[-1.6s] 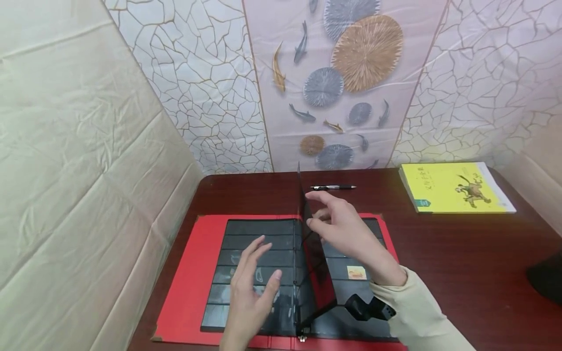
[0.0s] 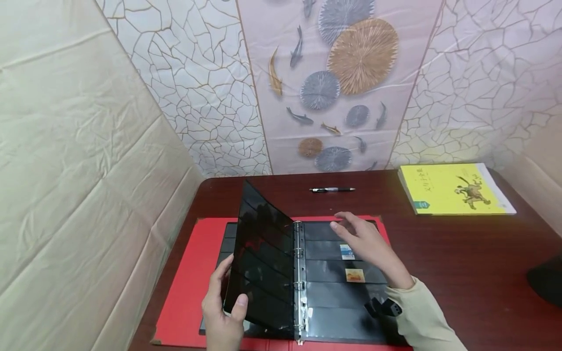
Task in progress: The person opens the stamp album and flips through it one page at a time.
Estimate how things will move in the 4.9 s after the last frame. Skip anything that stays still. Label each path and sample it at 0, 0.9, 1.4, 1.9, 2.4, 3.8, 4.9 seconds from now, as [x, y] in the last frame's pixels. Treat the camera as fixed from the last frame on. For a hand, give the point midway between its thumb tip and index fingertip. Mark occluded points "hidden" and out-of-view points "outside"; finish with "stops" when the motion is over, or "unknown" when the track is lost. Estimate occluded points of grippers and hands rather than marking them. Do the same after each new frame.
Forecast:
black plastic album page: [262, 261] [252, 264] [245, 268] [249, 269] [246, 281] stops
left hand: [245, 270] [226, 272] [219, 276] [219, 285] [229, 303] [236, 308] [237, 308]
right hand: [337, 220] [350, 243] [360, 240] [364, 241] [364, 242] [370, 242] [393, 260]

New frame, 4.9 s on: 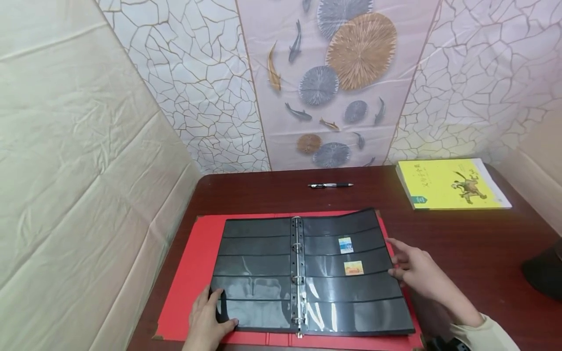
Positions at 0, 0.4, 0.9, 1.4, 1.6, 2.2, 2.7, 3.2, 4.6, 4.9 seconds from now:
black album page with blue and orange stamps: [350, 272] [350, 268] [344, 262] [335, 256] [332, 254] [317, 252] [300, 260] [283, 256] [259, 262] [256, 263]
left hand: [237, 304] [237, 304] [241, 279] [251, 262] [255, 255] [287, 239] [302, 243] [290, 251] [235, 261] [228, 262]
right hand: [392, 255] [389, 249] [377, 230] [358, 220] [353, 217] [327, 211] [297, 208] [285, 215] [354, 220] [357, 224]

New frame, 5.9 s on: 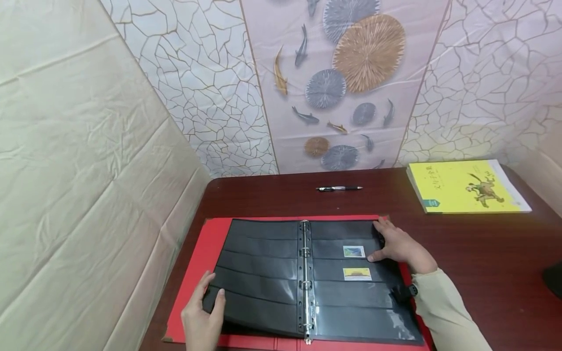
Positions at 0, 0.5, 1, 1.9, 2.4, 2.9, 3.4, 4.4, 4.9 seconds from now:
black album page with green and yellow stamps: [355, 279] [355, 278] [354, 280] [355, 279] [355, 277] [357, 273] [349, 268] [322, 282] [298, 263]
left hand: [224, 278] [229, 289] [234, 293] [250, 291] [260, 293] [264, 297] [266, 289] [323, 256] [303, 257]
right hand: [375, 239] [373, 241] [373, 240] [388, 243] [398, 257] [391, 243] [371, 227] [316, 210] [289, 211]

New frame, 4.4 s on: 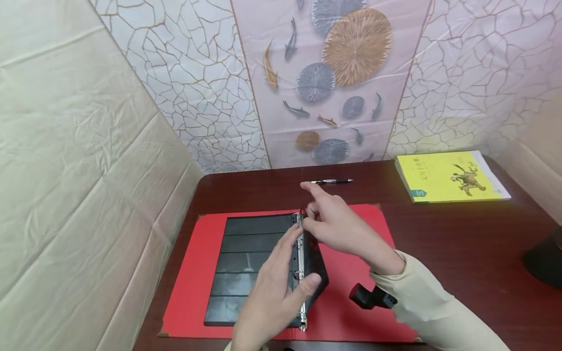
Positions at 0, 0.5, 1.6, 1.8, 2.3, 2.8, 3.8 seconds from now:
black album page with green and yellow stamps: [313, 259] [290, 246] [284, 247] [279, 248] [263, 254] [256, 259] [253, 269]
left hand: [315, 245] [296, 247] [274, 251] [268, 253] [238, 260] [226, 263] [216, 284]
right hand: [308, 201] [281, 203] [350, 225] [353, 229] unknown

